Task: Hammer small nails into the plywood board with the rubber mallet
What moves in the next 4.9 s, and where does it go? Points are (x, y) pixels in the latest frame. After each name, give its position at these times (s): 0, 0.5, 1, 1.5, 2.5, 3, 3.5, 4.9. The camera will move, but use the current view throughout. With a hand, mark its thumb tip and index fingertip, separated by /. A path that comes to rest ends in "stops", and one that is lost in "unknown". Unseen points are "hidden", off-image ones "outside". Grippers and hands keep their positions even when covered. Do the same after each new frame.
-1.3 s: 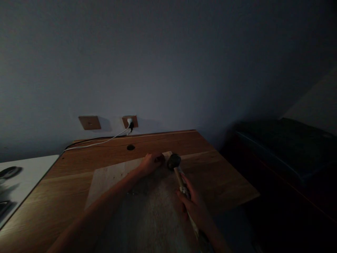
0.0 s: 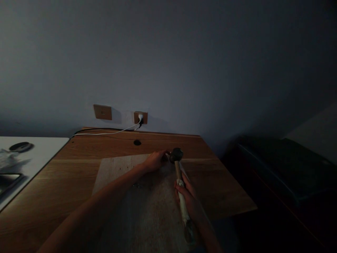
left hand: (165, 164)/(170, 156) (164, 164)/(170, 155) (165, 164)/(170, 156) (160, 166)/(167, 156) (158, 166)/(163, 165) (157, 162)/(162, 161) (157, 164)/(163, 156) (148, 162)/(153, 161)
right hand: (177, 182)/(177, 169) (175, 183)/(177, 169) (175, 183)/(178, 168) (175, 183)/(178, 169) (178, 183)/(179, 169) (176, 184)/(178, 168) (170, 186)/(169, 171) (171, 186)/(172, 170)

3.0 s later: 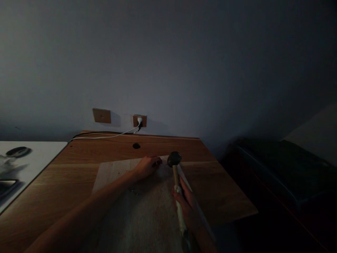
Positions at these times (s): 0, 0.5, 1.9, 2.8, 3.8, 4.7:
rubber mallet with black head: (177, 188) (172, 188) (173, 188) (172, 189) (164, 190) (165, 190)
left hand: (156, 166)/(161, 164) (157, 167)/(163, 159) (147, 165)/(152, 164) (148, 168)/(153, 166) (148, 169)/(156, 160) (140, 169)/(142, 171)
right hand: (175, 188)/(178, 172) (169, 191)/(168, 175) (170, 190)/(171, 174) (169, 192)/(169, 176) (159, 193)/(161, 177) (161, 193)/(162, 178)

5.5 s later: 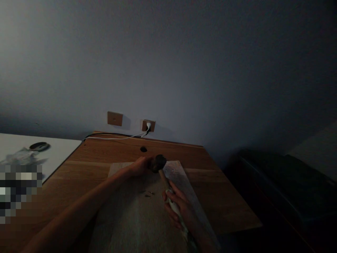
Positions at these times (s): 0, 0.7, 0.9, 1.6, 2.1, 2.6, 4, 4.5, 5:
rubber mallet with black head: (169, 190) (166, 192) (166, 191) (175, 194) (177, 196) (175, 201) hidden (166, 185) (171, 184)
left hand: (153, 172)/(157, 164) (151, 173)/(157, 164) (151, 172)/(157, 163) (144, 188)/(146, 190) (139, 178)/(146, 181) (140, 176)/(140, 179) (142, 173)/(149, 169) (143, 173)/(149, 165) (138, 192)/(138, 187)
right hand: (167, 192)/(162, 184) (161, 191)/(159, 182) (161, 190)/(160, 182) (176, 199)/(169, 195) (172, 200)/(176, 207) (171, 205)/(172, 207) unknown

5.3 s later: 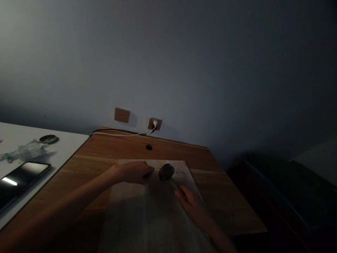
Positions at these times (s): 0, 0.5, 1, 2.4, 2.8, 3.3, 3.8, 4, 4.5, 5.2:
rubber mallet with black head: (181, 192) (180, 195) (177, 193) (183, 195) (183, 195) (182, 194) (164, 182) (163, 182) (161, 182) (183, 201)
left hand: (143, 181)/(146, 180) (143, 168)/(150, 170) (145, 170)/(152, 166) (157, 188)/(158, 192) (140, 169)/(146, 168) (141, 171)/(145, 169) (138, 171)/(145, 165) (138, 172)/(145, 162) (137, 172)/(145, 161) (155, 202)/(155, 203)
right hand: (175, 191)/(174, 190) (176, 195)/(176, 191) (173, 192)/(172, 191) (179, 195)/(178, 194) (180, 195)/(178, 192) (179, 195)/(178, 193) (158, 181)/(158, 186) (157, 182)/(157, 186) (156, 183)/(156, 185) (180, 202)/(178, 198)

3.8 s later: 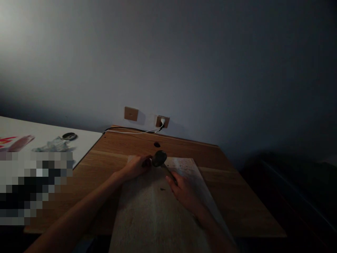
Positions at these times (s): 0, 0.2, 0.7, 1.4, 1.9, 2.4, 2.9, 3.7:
rubber mallet with black head: (172, 178) (171, 177) (169, 177) (191, 197) (191, 198) (191, 198) (187, 195) (162, 178)
small metal nail: (163, 189) (163, 189) (163, 189) hidden hidden (146, 165) (145, 164) hidden
left hand: (147, 167)/(153, 161) (147, 167)/(153, 158) (146, 167)/(153, 157) (163, 197)/(164, 197) (171, 205)/(167, 206) (140, 166)/(146, 165) (142, 167)/(147, 162) (140, 167)/(145, 156)
right hand: (166, 177)/(166, 181) (165, 177)/(165, 181) (164, 178)/(164, 180) (188, 198)/(187, 194) (188, 199)/(186, 194) (188, 198)/(188, 194) (182, 197)/(182, 193) (156, 178)/(157, 183)

